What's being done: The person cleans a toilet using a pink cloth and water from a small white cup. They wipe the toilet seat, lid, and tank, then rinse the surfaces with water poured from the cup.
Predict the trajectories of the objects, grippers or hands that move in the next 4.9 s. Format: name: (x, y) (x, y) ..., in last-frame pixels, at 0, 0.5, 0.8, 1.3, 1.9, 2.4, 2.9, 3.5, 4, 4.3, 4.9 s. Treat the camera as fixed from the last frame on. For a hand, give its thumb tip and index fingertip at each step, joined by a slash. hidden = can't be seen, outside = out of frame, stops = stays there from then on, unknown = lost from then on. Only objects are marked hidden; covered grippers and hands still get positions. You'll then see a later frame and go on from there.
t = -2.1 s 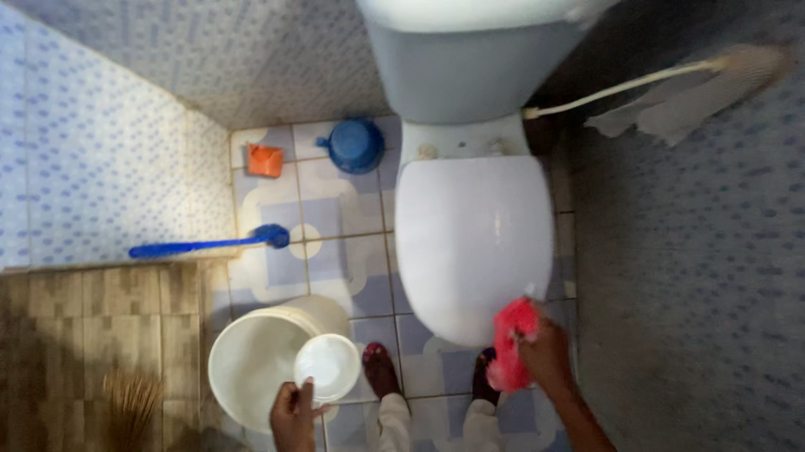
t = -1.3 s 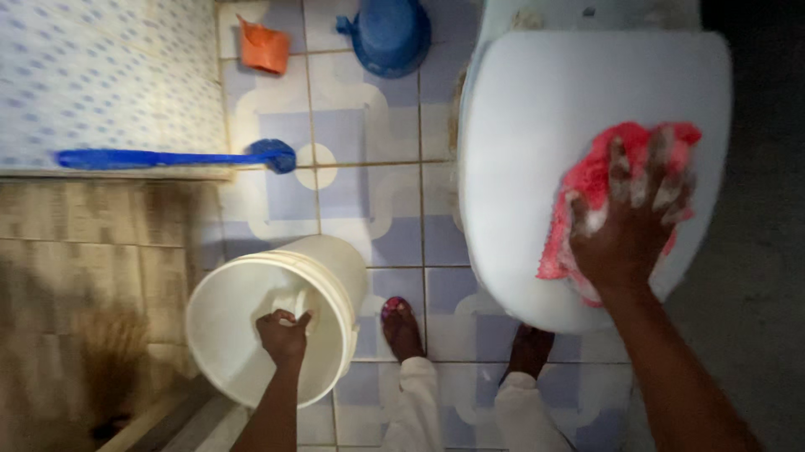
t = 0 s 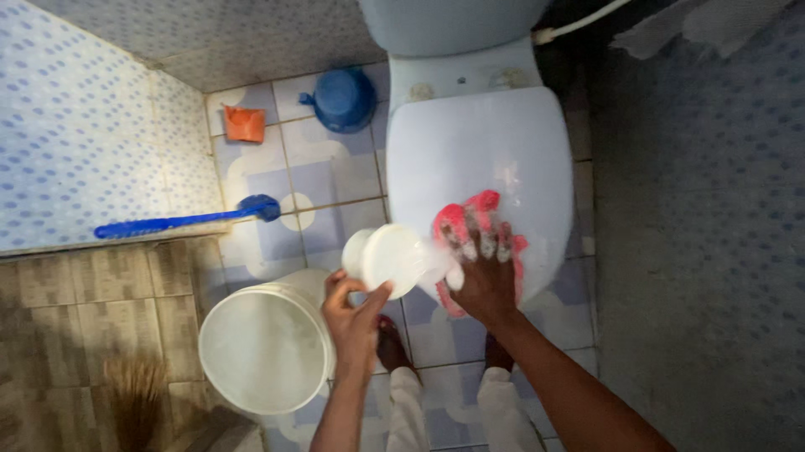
pink cloth: (478, 246) (494, 200) (518, 167) (452, 226) (458, 148) (555, 172) (462, 200) (528, 142) (509, 219) (551, 169) (531, 206)
small white plastic cup: (387, 260) (423, 227) (391, 255) (391, 257) (401, 263) (411, 263) (430, 252) (443, 234) (442, 217) (448, 199) (437, 205)
left hand: (390, 286)/(369, 298) (406, 245)/(398, 256) (375, 276)/(369, 283) (369, 274)/(368, 275) (377, 280)/(365, 264) (389, 279)/(374, 263) (408, 270)/(390, 255) (432, 257)/(399, 240) (424, 236)/(402, 224) (431, 212)/(409, 204) (427, 223)/(395, 211)
right hand: (448, 249)/(451, 206) (450, 207)/(463, 162) (478, 165)/(496, 121) (422, 243)/(418, 200) (428, 167)/(430, 121) (526, 169)/(549, 126) (439, 219)/(436, 177) (489, 141)/(510, 99) (465, 232)/(465, 190) (526, 155)/(549, 117) (490, 209)/(506, 165)

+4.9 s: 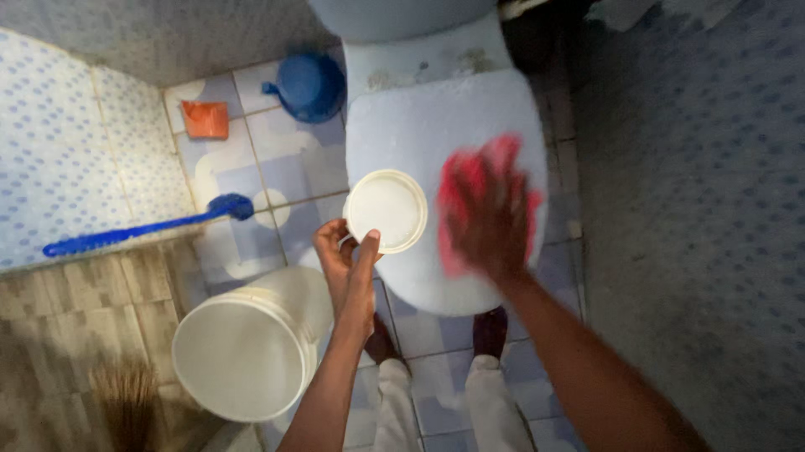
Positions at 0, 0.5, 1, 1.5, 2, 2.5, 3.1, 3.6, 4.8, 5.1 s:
pink cloth: (488, 203) (488, 202) (389, 202) (523, 212) (526, 95) (463, 75) (462, 72) (460, 68) (434, 53) (453, 53)
small white plastic cup: (386, 211) (392, 206) (332, 227) (379, 227) (410, 194) (348, 90) (334, 75) (404, 184) (412, 188) (417, 189)
left hand: (374, 233)/(343, 219) (371, 231)/(355, 217) (310, 258)/(293, 241) (362, 251)/(337, 234) (393, 213)/(369, 202) (356, 113)/(305, 108) (332, 88)/(303, 110) (390, 209)/(369, 189) (407, 203)/(382, 175) (411, 207)/(385, 173)
right hand: (446, 209)/(458, 162) (445, 214)/(458, 163) (342, 234)/(344, 182) (501, 207)/(531, 165) (502, 86)/(518, 45) (455, 57)/(488, 38) (417, 90)/(415, 79) (456, 79)/(460, 90) (437, 56)/(451, 59) (463, 61)/(475, 61)

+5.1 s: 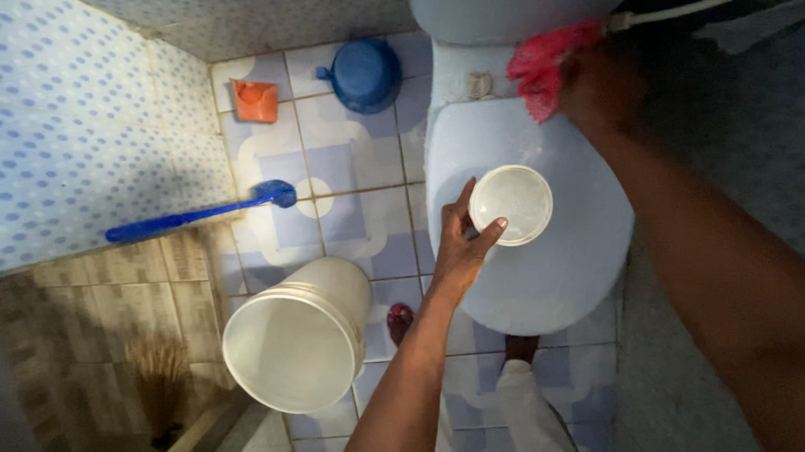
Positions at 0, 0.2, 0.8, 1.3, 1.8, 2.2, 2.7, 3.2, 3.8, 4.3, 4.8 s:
pink cloth: (547, 63) (552, 60) (592, 66) (574, 61) (561, 64) (518, 68) (453, 101) (448, 96) (439, 119) (409, 76) outside
small white plastic cup: (511, 205) (510, 206) (518, 215) (515, 214) (505, 213) (515, 212) (512, 216) (507, 211) (489, 217) (503, 205) (472, 174)
left hand: (507, 224)/(473, 185) (506, 223)/(472, 185) (512, 230)/(478, 192) (508, 231)/(476, 190) (504, 227)/(468, 188) (513, 228)/(478, 186) (506, 230)/(472, 192) (505, 229)/(470, 189) (499, 222)/(467, 182) (497, 217)/(462, 180) (465, 188)/(436, 158)
right hand: (559, 72)/(570, 72) (571, 61)/(581, 62) (608, 48)/(630, 41) (582, 82)/(598, 73) (578, 86)/(589, 79) (519, 66)/(536, 48) (461, 138)/(452, 116) (436, 130)/(437, 103) (429, 137)/(423, 131) (441, 52)/(411, 42) outside

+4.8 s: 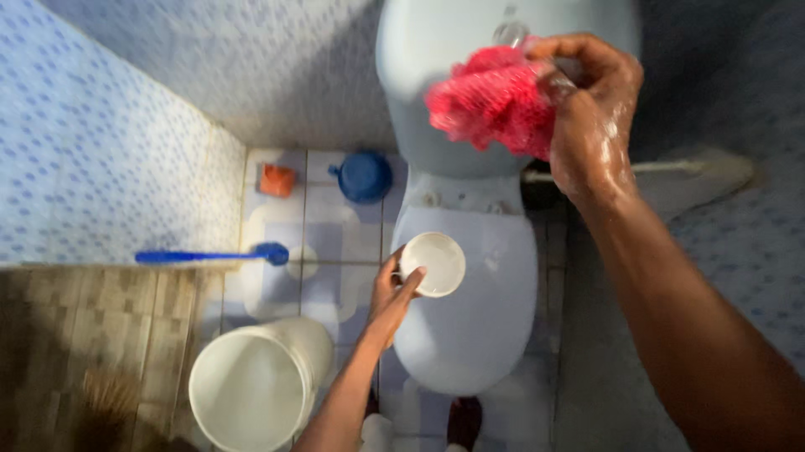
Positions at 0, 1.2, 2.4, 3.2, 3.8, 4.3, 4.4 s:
pink cloth: (496, 103) outside outside outside outside outside outside
small white plastic cup: (431, 264) outside hidden hidden hidden hidden hidden
left hand: (425, 271)/(410, 248) outside unknown
right hand: (551, 80)/(533, 58) outside outside outside outside (540, 21)/outside outside

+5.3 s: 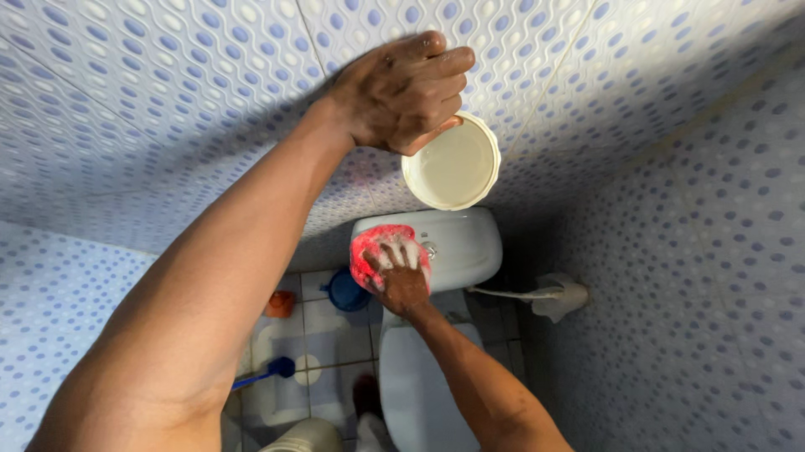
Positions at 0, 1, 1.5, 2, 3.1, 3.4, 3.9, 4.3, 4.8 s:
pink cloth: (387, 256) (459, 235) (467, 227) (479, 229) (494, 269) (499, 251) (493, 282) (448, 290) (468, 232)
small white plastic cup: (450, 161) (384, 288) (398, 287) (399, 281) (399, 292) (403, 289) (411, 274) (407, 235) (366, 255)
left hand: (459, 115)/(416, 102) (358, 293)/(362, 307) (377, 291)/(381, 298) (380, 283)/(383, 292) (379, 289)/(383, 301) (382, 290)/(386, 297) (399, 283)/(387, 294) (412, 264)/(397, 259) (358, 274)/(348, 283)
right hand: (366, 282)/(366, 253) (433, 246)/(462, 219) (445, 236)/(473, 212) (463, 238)/(491, 223) (503, 252)/(496, 256) (502, 235)/(496, 237) (488, 255)/(496, 256) (445, 269)/(452, 273) (430, 244)/(457, 223)

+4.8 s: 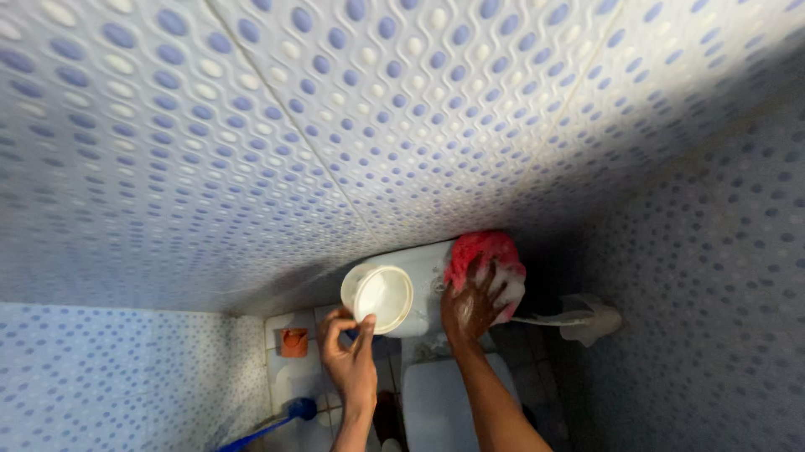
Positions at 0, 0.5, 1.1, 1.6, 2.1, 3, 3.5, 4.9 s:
pink cloth: (485, 266) (382, 282) (462, 279) (382, 293) (386, 294) (388, 309) (388, 305) (367, 307)
small white plastic cup: (379, 298) (325, 371) (343, 401) (336, 399) (457, 343) (463, 273) (458, 274) (453, 282)
left hand: (372, 319)/(361, 328) (309, 394)/(315, 398) (320, 410)/(326, 412) (313, 413)/(321, 418) (432, 344)/(430, 348) (386, 302)/(358, 296) (385, 297)/(372, 288) (384, 299)/(379, 296)
right hand: (446, 277)/(474, 255) (362, 308)/(363, 277) (445, 300)/(455, 274) (361, 305)/(357, 287) (481, 336)/(470, 318) (472, 269)/(470, 282) (465, 269)/(462, 286) (464, 273)/(464, 292)

